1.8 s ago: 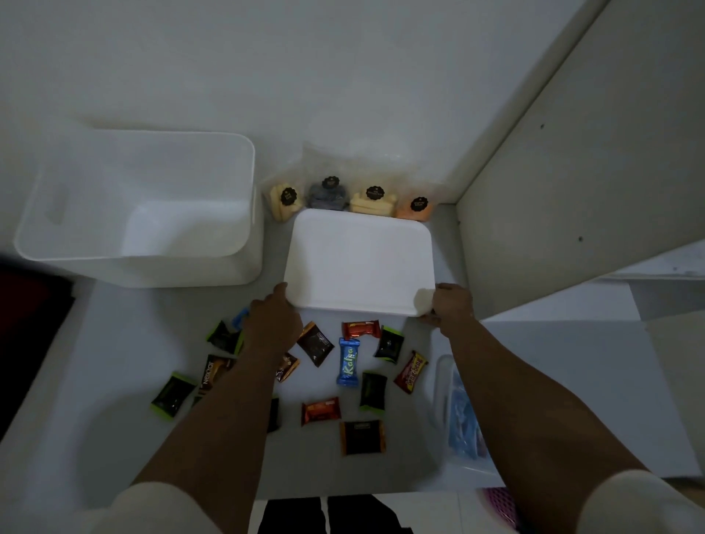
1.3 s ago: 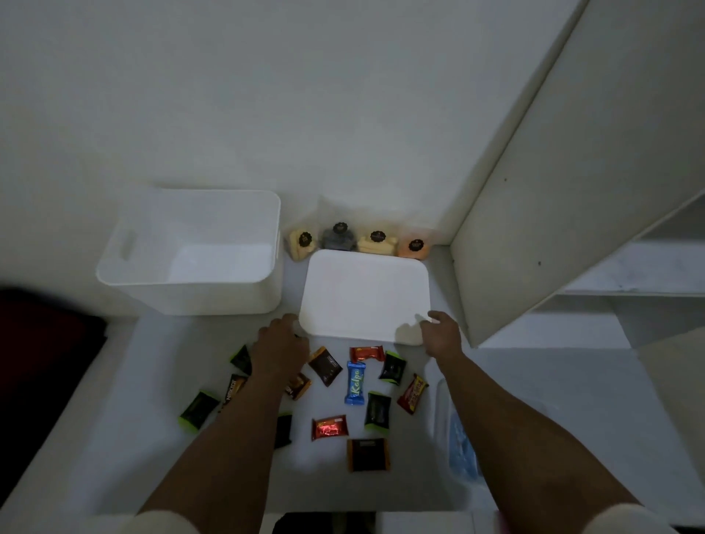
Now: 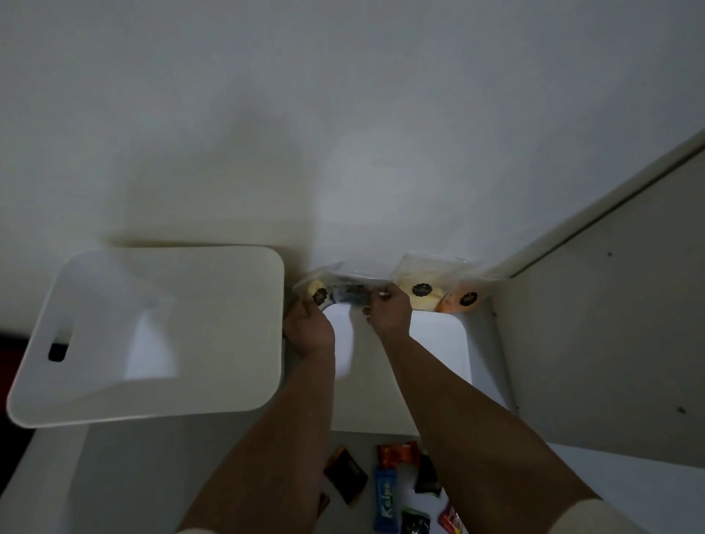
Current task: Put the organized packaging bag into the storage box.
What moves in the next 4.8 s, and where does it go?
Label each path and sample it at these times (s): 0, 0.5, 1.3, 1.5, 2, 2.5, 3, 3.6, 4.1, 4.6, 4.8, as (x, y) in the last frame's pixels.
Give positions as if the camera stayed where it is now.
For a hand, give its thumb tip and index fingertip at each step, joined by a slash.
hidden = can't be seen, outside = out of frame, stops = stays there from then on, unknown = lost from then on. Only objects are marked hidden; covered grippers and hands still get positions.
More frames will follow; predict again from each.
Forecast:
clear bag of beige snacks: (315, 294) (333, 290) (154, 314) (162, 304) (175, 299) (145, 290) (145, 302) stops
clear bag of dark snacks: (352, 292) (395, 330) (198, 331) (186, 313) (188, 309) (189, 319) stops
clear bag of yellow snacks: (422, 291) (422, 291) (422, 291) (422, 291) (422, 291) (422, 291) (422, 291) (422, 291) (426, 289) (334, 257) (225, 257)
clear bag of orange snacks: (464, 299) (464, 299) (464, 299) (464, 299) (464, 299) (464, 299) (464, 299) (464, 295) (447, 301) (376, 272) (273, 261)
left hand: (303, 298)/(309, 301) (319, 302)/(321, 290) (98, 329)/(115, 312) (110, 305)/(123, 297) (143, 300)/(139, 299) (123, 310)/(146, 318) (337, 283)/(344, 264) (413, 282)/(396, 270) (421, 278)/(423, 284) (289, 237)/(309, 241) (156, 230)/(180, 234)
right hand: (371, 289)/(369, 294) (421, 324)/(424, 339) (242, 308)/(239, 331) (223, 302)/(213, 309) (212, 303)/(207, 315) (211, 304)/(197, 309) (420, 302)/(409, 297) (466, 300)/(481, 288) (460, 299)/(459, 295) (417, 272)/(417, 251) (312, 252)/(306, 229)

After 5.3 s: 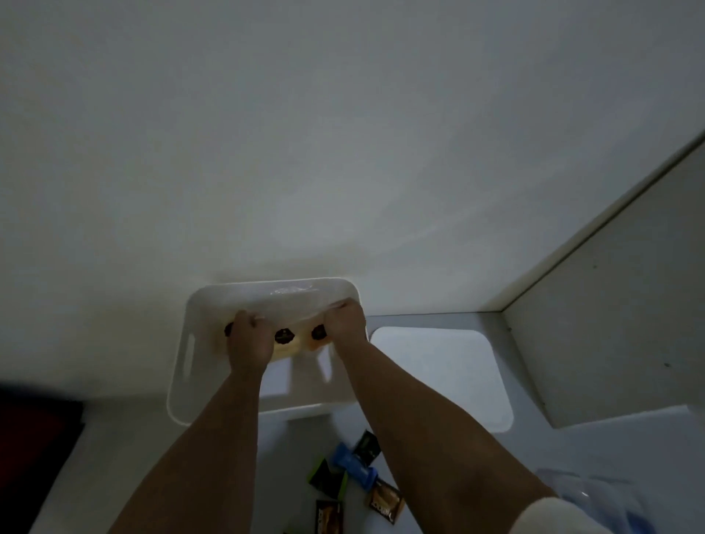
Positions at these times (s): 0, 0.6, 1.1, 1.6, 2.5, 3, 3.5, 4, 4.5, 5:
clear bag of yellow snacks: (284, 338) (292, 344) (292, 356) (292, 370) stops
clear bag of orange snacks: (318, 334) (320, 348) (328, 345) (328, 345) (328, 345) (328, 345) (328, 345) hidden hidden hidden
clear tub of light blue packets: hidden hidden hidden outside outside outside outside (421, 418) (316, 395) (313, 371)
clear tub of blue and red packets: hidden (638, 526) (638, 526) (638, 520) (637, 508) outside (567, 452) (372, 339) (317, 356) (319, 351)
left hand: (257, 322)/(259, 323) (267, 324)/(255, 315) (314, 346)/(271, 322) (548, 414)/(535, 397) outside outside (607, 490)/(584, 505) (372, 330)/(362, 362) (304, 343)/(293, 363) (307, 370)/(302, 380)
right hand: (334, 316)/(328, 315) (315, 322)/(319, 322) (403, 338)/(397, 322) (623, 448)/(609, 445) outside/(698, 526) outside (632, 467)/(604, 445) (426, 320)/(412, 290) (332, 340)/(337, 347) (312, 370)/(312, 339)

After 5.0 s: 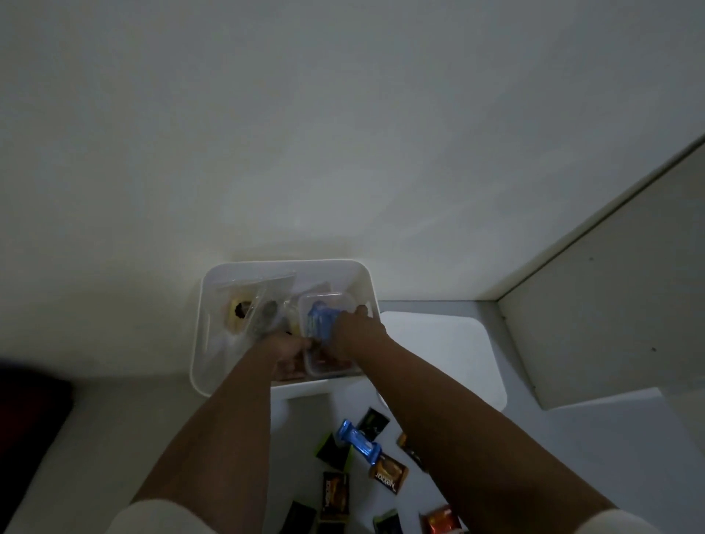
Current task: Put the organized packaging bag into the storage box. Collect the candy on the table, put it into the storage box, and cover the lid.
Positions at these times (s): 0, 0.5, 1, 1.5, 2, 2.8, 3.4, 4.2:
clear tub of blue and red packets: (327, 330) (332, 336) (342, 338) stops
blue Kalpa candy: (451, 466) (451, 466) (451, 466) (451, 466) (451, 466) (451, 466) (433, 470) hidden
black and green candy: (481, 494) (481, 494) (481, 494) (481, 494) (474, 490) (447, 485) hidden hidden
red and yellow candy: (505, 468) (505, 468) (505, 468) (505, 468) (497, 456) hidden hidden hidden
red wrapped candy: (442, 521) (442, 521) (442, 521) (442, 521) (442, 521) (454, 525) (448, 517) (450, 504)
dark candy with orange edges: outside outside outside outside (467, 527) hidden hidden hidden
black and green candy: (387, 523) (387, 523) (387, 523) (387, 523) (387, 523) (421, 520) (418, 511) (413, 489)
brown and gold nougat candy: (335, 492) (335, 492) (335, 492) (335, 492) (335, 492) (360, 487) (360, 482) hidden
black and green candy: outside outside outside outside (345, 529) hidden hidden hidden
light blue snack packet: outside outside outside outside outside outside (402, 522) (411, 505)
left hand: (318, 348)/(313, 357) (317, 319)/(301, 335) (415, 399)/(404, 392) outside outside/(360, 511) outside/(407, 517) outside/(397, 505) (414, 527)/(409, 510)
right hand: (325, 347)/(323, 318) (349, 332)/(358, 324) (475, 397)/(478, 379) outside/(538, 503) outside/(480, 462) outside/(449, 501) (440, 533)/(432, 485) (440, 506)/(453, 493)

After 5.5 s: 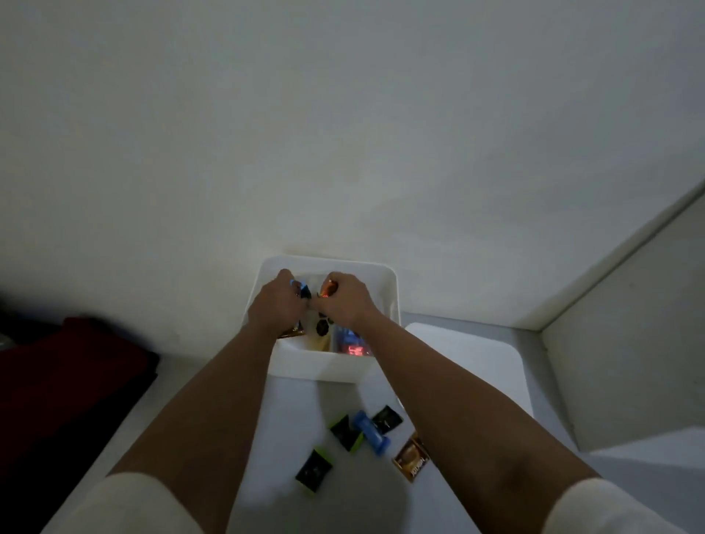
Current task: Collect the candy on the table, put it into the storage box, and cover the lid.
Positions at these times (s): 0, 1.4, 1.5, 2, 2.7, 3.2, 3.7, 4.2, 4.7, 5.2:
black and green candy: (347, 433) (347, 433) (347, 433) (363, 412) hidden hidden hidden hidden hidden hidden
blue wrapped candy: (370, 432) (370, 432) (370, 432) (385, 415) (375, 435) (369, 430) (346, 429) (345, 444) (335, 343) hidden
dark brown candy: (435, 450) (435, 450) (435, 450) (423, 437) hidden hidden hidden hidden hidden hidden
red wrapped candy: (464, 440) (464, 440) (464, 440) (418, 420) (403, 418) hidden hidden hidden hidden hidden
left hand: (302, 300)/(292, 292) (354, 507)/(313, 438) (358, 519)/(318, 443) (391, 462)/(382, 420) (378, 456)/(377, 427) (367, 442)/(371, 414) (352, 435)/(360, 431) (350, 452)/(350, 432) (342, 356)/(345, 332) (290, 297)/(290, 304)
right hand: (311, 304)/(325, 302) (462, 450)/(491, 431) (443, 471)/(485, 433) (398, 469)/(412, 427) (397, 452)/(404, 422) (409, 444)/(409, 416) (392, 423)/(390, 400) (383, 456)/(386, 430) (384, 357)/(388, 352) (299, 306)/(303, 297)

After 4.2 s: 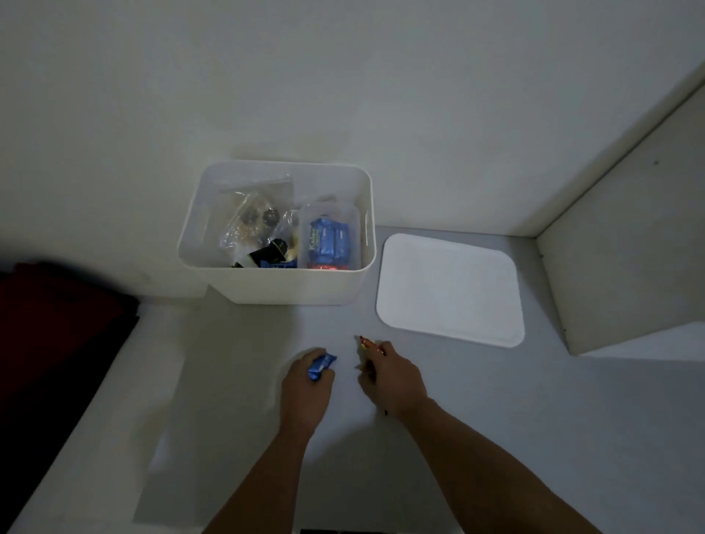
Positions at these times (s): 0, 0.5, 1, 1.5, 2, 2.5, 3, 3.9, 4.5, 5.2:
white box lid: (451, 290) (451, 290) (451, 290) (451, 290) (451, 290) (454, 289) (475, 302) (381, 191) (277, 207) (278, 215)
blue wrapped candy: (321, 366) (282, 253) hidden hidden hidden hidden hidden hidden hidden hidden
left hand: (325, 373)/(325, 353) (293, 265)/(296, 237) (232, 205)/(237, 217) (317, 179)/(315, 189) (446, 285)/(423, 260) (423, 303)/(391, 288) (432, 300)/(410, 310) (292, 179)/(278, 188) (191, 204)/(186, 202) (175, 217)/(192, 224)
right hand: (362, 374)/(364, 349) (348, 265)/(352, 258) (246, 217)/(253, 208) (360, 181)/(358, 190) (512, 271)/(515, 270) (519, 304)/(521, 305) (550, 305)/(544, 307) (491, 214)/(482, 211) (372, 232)/(365, 221) (368, 222)/(369, 212)

